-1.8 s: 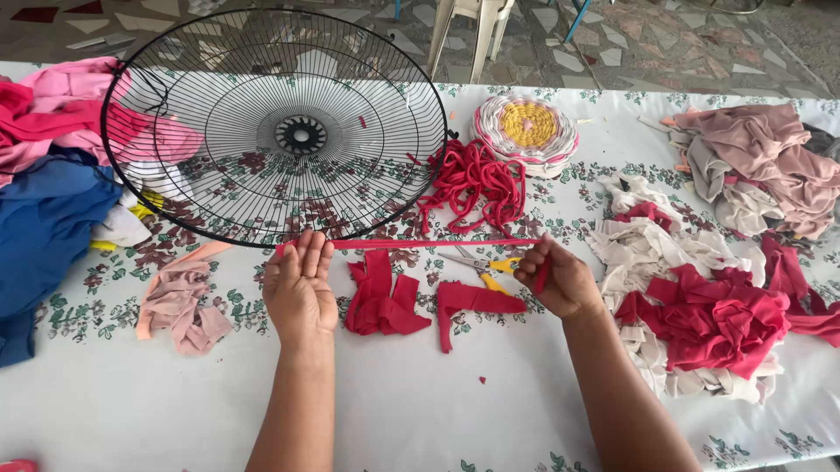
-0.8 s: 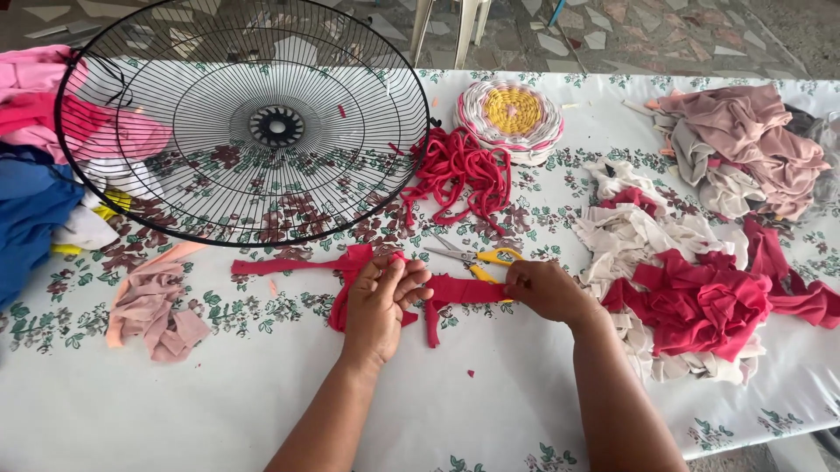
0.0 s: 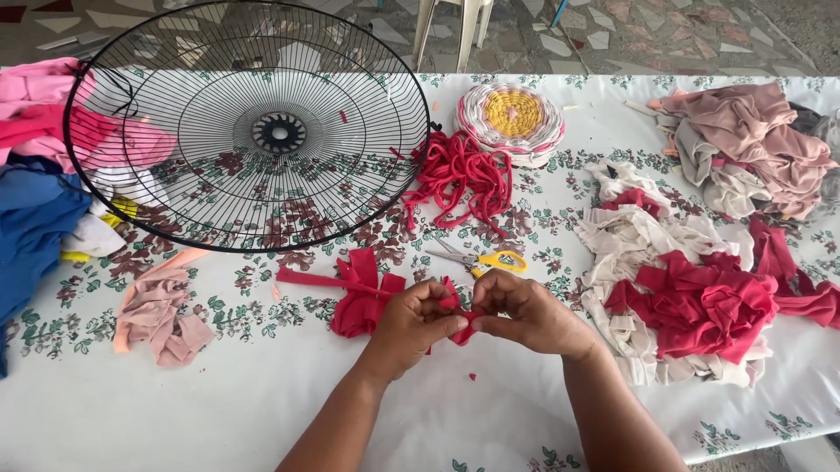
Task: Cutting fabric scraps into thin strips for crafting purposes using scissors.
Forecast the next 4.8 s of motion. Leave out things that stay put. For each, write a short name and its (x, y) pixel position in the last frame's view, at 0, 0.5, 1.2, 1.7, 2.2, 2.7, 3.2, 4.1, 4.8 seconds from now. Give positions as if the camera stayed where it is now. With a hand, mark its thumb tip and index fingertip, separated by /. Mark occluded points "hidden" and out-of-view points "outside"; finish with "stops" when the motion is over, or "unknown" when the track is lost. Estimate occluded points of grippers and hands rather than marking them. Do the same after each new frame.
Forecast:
L-shaped red fabric strip: (461, 321) (453, 316) (447, 307) (447, 304) (451, 300) (451, 305) (445, 310) stops
left hand: (460, 326)/(452, 303) (452, 310)/(442, 291) (458, 314)/(451, 297) (464, 319)/(450, 297) (464, 314)/(445, 293) (459, 312)/(447, 291) (437, 298)/(429, 280) (441, 300)/(430, 285) (440, 299)/(431, 289)
right hand: (481, 329)/(476, 306) (473, 322)/(465, 312) (469, 316)/(461, 291) (473, 313)/(469, 268) (478, 308)/(481, 248) (471, 303)/(470, 250) (469, 305)/(463, 263) (461, 300)/(468, 249) (487, 283)/(486, 241)

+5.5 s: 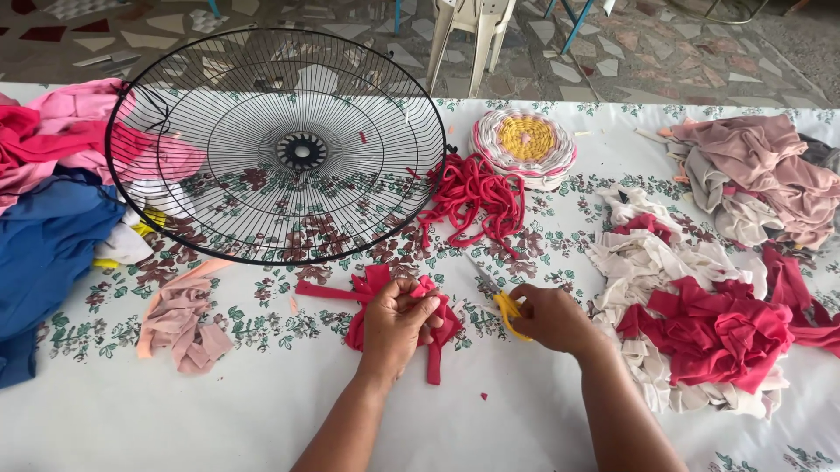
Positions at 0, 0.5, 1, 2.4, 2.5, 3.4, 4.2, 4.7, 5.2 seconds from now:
yellow-handled scissors: (500, 299) (501, 277) (481, 300) (511, 289) (510, 289) (459, 334) (460, 328) stops
L-shaped red fabric strip: (445, 325) (446, 323) (446, 322) (448, 301) (448, 302) (432, 324) stops
left hand: (438, 300)/(425, 294) (449, 307)/(440, 301) (454, 312)/(447, 310) (455, 308)/(443, 305) (455, 310)/(440, 307) (405, 280)/(399, 280) (423, 291)/(410, 294) (419, 290)/(407, 293) (418, 289)/(403, 292)
right hand: (519, 325)/(515, 303) (474, 310)/(486, 281) (462, 319)/(470, 292) (473, 305)/(490, 289) (472, 304)/(487, 290) (448, 369)/(457, 352) (447, 358)/(457, 346) (440, 357)/(460, 350) (439, 352)/(458, 348)

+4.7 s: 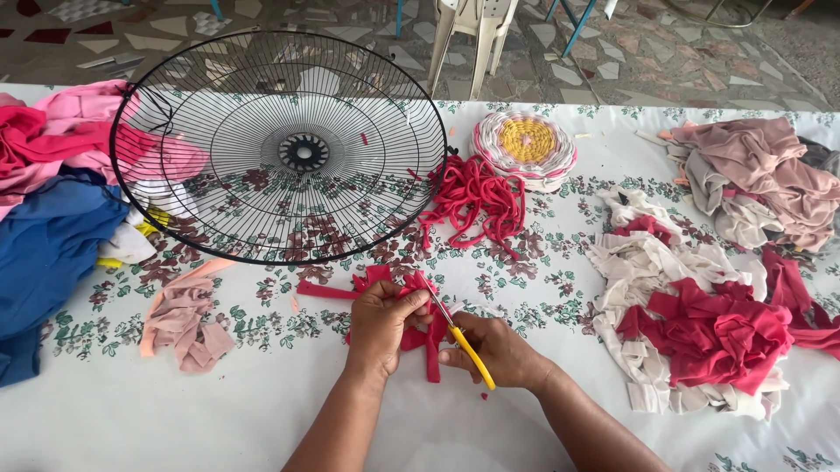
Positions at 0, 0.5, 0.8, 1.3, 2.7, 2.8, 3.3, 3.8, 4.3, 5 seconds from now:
yellow-handled scissors: (454, 330) (454, 330) (483, 325) (496, 279) stops
L-shaped red fabric strip: (432, 325) (432, 326) (434, 324) (437, 320) (451, 317) (449, 312) (450, 321) (451, 321) (446, 320) (457, 326)
left hand: (419, 294)/(407, 297) (418, 293)/(403, 296) (421, 289)/(402, 293) (444, 309)/(426, 308) (450, 303)/(432, 298) (465, 314)/(444, 306) (455, 311)/(441, 306) (451, 306)/(436, 307) (453, 306)/(440, 307) (447, 299)/(450, 300)
right hand: (440, 361)/(460, 354) (438, 356)/(458, 352) (477, 354)/(480, 314) (462, 314)/(458, 283) (473, 303)/(468, 300) (465, 307)/(461, 304) (464, 309)/(457, 307) (458, 313)/(452, 305) (464, 307)/(461, 303) (469, 308)/(462, 307)

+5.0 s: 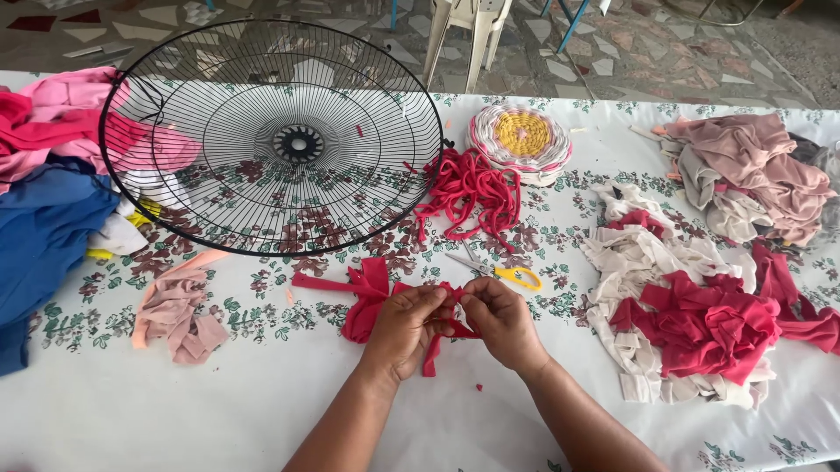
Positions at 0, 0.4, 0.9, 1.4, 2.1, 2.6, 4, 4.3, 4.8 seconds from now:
L-shaped red fabric strip: (454, 319) (454, 326) (455, 326) (452, 326) (459, 324) (452, 328) (456, 337) stops
left hand: (444, 292)/(448, 292) (453, 302)/(453, 296) (450, 299)/(451, 295) (444, 297)/(446, 297) (456, 311)/(460, 303) (449, 315)/(454, 307) (428, 296)/(431, 297) (436, 302)/(441, 301) (449, 307)/(452, 305)
right hand: (466, 300)/(460, 300) (466, 301)/(458, 298) (461, 307)/(458, 300) (462, 310)/(458, 305) (466, 305)/(462, 297) (465, 313)/(460, 305) (465, 318)/(459, 311) (461, 306)/(449, 301) (460, 304)/(456, 305)

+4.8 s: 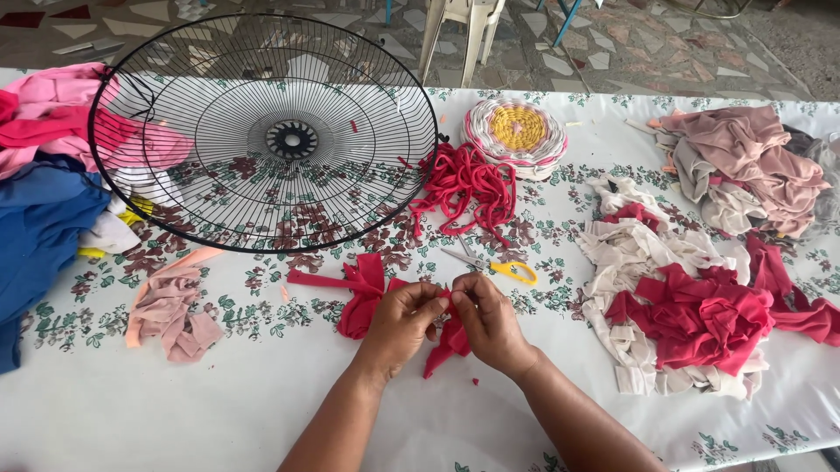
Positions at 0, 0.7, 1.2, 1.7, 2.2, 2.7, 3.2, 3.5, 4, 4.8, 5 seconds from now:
long red fabric strip: (354, 285) (357, 284) (365, 286) (360, 286) (354, 283) (356, 285) (362, 264) (356, 285) (383, 286) (340, 281) (343, 281)
L-shaped red fabric strip: (451, 333) (453, 336) (452, 335) (455, 333) (453, 330) (448, 339) (469, 258) (484, 365) (448, 288) stops
wide red fabric scrap: (360, 308) (360, 308) (360, 308) (360, 308) (360, 308) (360, 308) (360, 308) (360, 308) (360, 308) (395, 311) (397, 313)
left hand: (448, 303)/(451, 301) (444, 306)/(447, 307) (443, 296)/(446, 298) (443, 303)/(446, 300) (434, 285)/(436, 287) (414, 276)/(420, 277) (339, 254)/(339, 255) (448, 302)/(450, 287) (359, 258)/(358, 253) (390, 294)/(390, 279) (391, 299)/(392, 280)
right hand: (458, 300)/(455, 301) (457, 301)/(450, 307) (454, 302)/(450, 305) (468, 301)/(451, 299) (462, 290)/(457, 277) (455, 304)/(455, 330) (538, 247)/(541, 267) (448, 314)/(447, 336) (488, 279)/(494, 304) (494, 267)/(484, 263) (498, 264)/(490, 251)

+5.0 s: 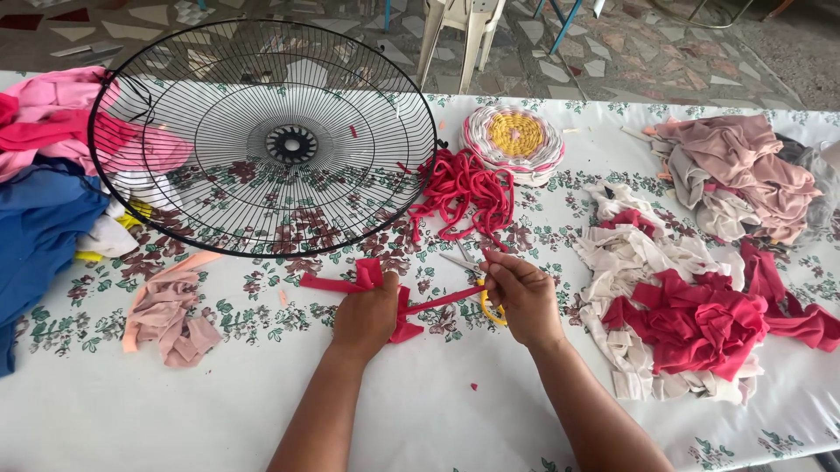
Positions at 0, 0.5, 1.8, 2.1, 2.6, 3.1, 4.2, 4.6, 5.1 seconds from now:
L-shaped red fabric strip: (450, 298) (455, 299) (442, 319) (441, 332) (447, 332) (445, 325) (445, 327) (444, 317) (444, 315)
wide red fabric scrap: (399, 317) (399, 319) (364, 286) (364, 286) (373, 298) (371, 297) (361, 299) (363, 285) (366, 298)
left hand: (390, 304)/(390, 285) (388, 307)/(389, 285) (443, 299)/(447, 300) (439, 301)/(446, 301) (450, 307)/(451, 304) (444, 311)/(449, 300) (443, 318)/(447, 321) (427, 294)/(432, 298) (445, 303)/(445, 307)
right hand: (497, 268)/(488, 256) (498, 264)/(492, 252) (462, 302)/(456, 297) (454, 310)/(451, 307) (457, 312)/(459, 305) (454, 306)/(453, 303) (456, 322)/(447, 318) (468, 307)/(470, 300) (460, 301)/(456, 306)

